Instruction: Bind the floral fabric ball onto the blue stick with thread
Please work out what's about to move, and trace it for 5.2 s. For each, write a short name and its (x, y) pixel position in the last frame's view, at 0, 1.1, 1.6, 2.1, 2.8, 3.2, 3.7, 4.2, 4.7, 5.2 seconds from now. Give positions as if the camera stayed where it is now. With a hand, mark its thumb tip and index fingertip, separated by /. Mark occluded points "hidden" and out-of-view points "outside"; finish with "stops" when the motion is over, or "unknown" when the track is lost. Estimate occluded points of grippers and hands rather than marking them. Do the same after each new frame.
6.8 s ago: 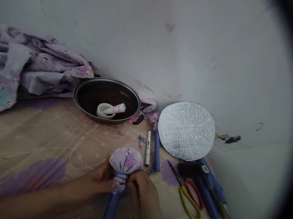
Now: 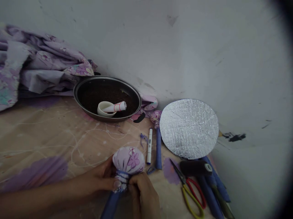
left hand: (119, 184)/(131, 159) (118, 182)/(129, 159) (118, 182)/(130, 159) (123, 183)/(132, 163) (120, 181)/(132, 161) (124, 182)/(134, 161) (119, 182)/(133, 158) (120, 184)/(133, 157) (118, 186)/(127, 154) (120, 187)/(124, 155)

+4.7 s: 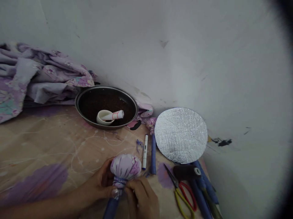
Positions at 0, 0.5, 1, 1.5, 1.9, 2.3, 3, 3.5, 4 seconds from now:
sewing needle with dark thread: hidden hidden hidden hidden hidden (130, 155) (148, 126) (154, 108) (155, 107)
left hand: (115, 190)/(124, 160) (116, 192)/(121, 161) (116, 193)/(122, 160) (116, 194)/(121, 161) (114, 192)/(122, 161) (114, 187)/(126, 160) (118, 184)/(127, 161) stops
right hand: (131, 185)/(123, 192) (127, 186)/(115, 189) (132, 177)/(125, 188) (131, 177)/(117, 188) (130, 175)/(118, 188) (131, 155)/(130, 162) (148, 119)/(151, 130) (154, 98)/(156, 110) (157, 95)/(158, 107)

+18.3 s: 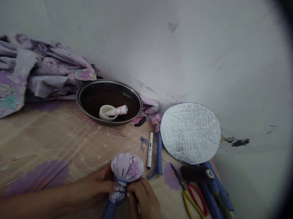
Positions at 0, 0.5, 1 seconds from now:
left hand: (123, 190)/(133, 166) (118, 193)/(132, 164) (114, 199)/(129, 157)

